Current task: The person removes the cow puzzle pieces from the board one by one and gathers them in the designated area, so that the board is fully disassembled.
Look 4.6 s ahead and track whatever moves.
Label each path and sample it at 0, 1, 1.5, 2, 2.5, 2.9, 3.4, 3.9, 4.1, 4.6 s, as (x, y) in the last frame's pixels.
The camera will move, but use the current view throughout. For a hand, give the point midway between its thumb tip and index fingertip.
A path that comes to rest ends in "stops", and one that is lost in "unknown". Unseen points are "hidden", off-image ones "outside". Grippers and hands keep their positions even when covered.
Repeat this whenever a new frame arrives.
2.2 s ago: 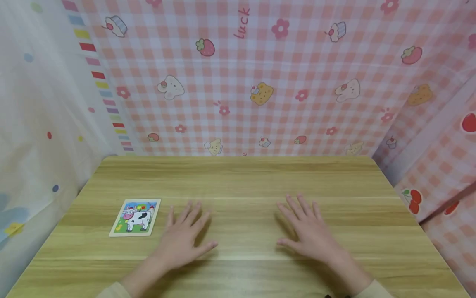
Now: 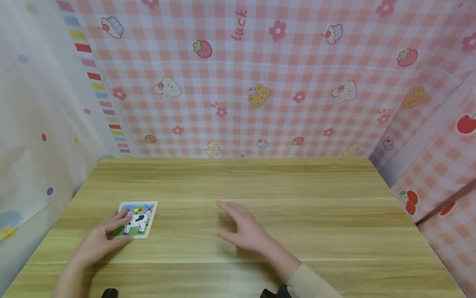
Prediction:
wooden cow puzzle board: (134, 220) (176, 219) (206, 219) (227, 220) (240, 219) (246, 217) stops
blue puzzle piece with cow's head: (127, 209) (168, 208) (196, 208) (217, 208) (230, 207) (234, 206) stops
puzzle piece with colorful balloons: (138, 209) (179, 208) (207, 208) (228, 208) (240, 209) (245, 207) stops
blue puzzle piece with windmill: (148, 210) (189, 209) (216, 209) (237, 208) (250, 208) (255, 206) (259, 204) (258, 203) hidden hidden
left hand: (137, 223) (176, 222) (203, 222) (224, 223) (237, 223) (244, 221) (245, 218) (233, 218) stops
right hand: (216, 214) (219, 203) (227, 201) (237, 200) (246, 198) (251, 195) (252, 193) (246, 195) (242, 197) (236, 202)

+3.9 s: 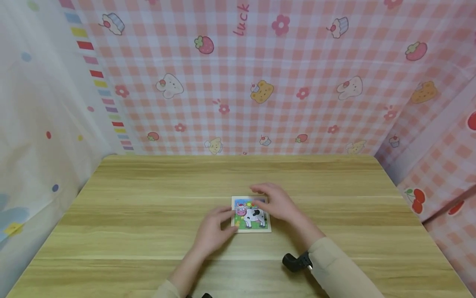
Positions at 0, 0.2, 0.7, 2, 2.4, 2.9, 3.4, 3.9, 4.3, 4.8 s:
blue puzzle piece with cow's head: (240, 204) (240, 204) (240, 204) (240, 204) (240, 204) (240, 204) (240, 203) (242, 203) (261, 200) (288, 197)
right hand: (249, 193) (245, 195) (238, 200) (237, 203) (237, 203) (237, 200) (239, 196) (243, 197) (262, 194) (285, 191)

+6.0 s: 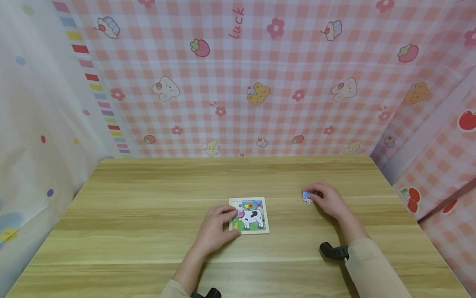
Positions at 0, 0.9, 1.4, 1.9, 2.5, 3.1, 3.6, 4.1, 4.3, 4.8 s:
right hand: (301, 191) (302, 186) (276, 191) (255, 200) (243, 205) stops

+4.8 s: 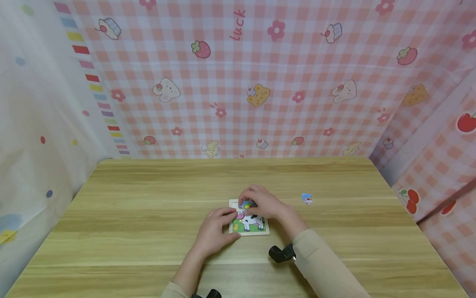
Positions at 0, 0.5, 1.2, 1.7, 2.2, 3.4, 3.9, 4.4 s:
puzzle piece with colorful balloons: (248, 204) (247, 204) (246, 205) (258, 204) (289, 205) (321, 201) stops
right hand: (241, 207) (242, 204) (242, 201) (256, 198) (285, 199) (317, 195) stops

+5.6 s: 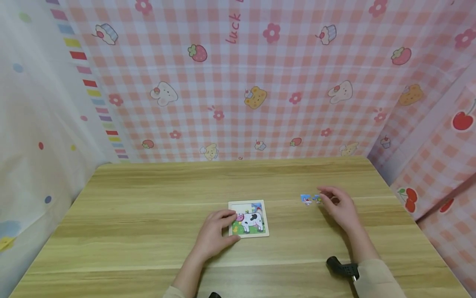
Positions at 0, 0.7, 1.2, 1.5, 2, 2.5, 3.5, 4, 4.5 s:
right hand: (313, 190) (280, 198) (261, 206) (255, 208) (251, 211) (252, 212) (252, 210) (250, 205) (251, 205)

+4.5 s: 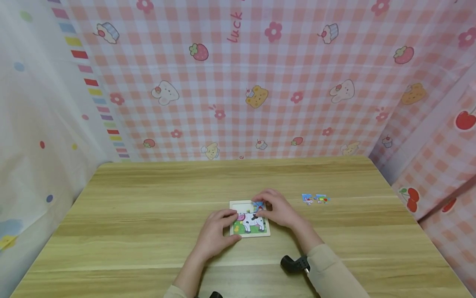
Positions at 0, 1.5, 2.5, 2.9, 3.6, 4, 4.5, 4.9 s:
blue puzzle piece with windmill: (259, 208) (275, 209) (310, 209) (322, 208) (337, 203) stops
right hand: (252, 205) (269, 203) (305, 203) (317, 202) (331, 196) stops

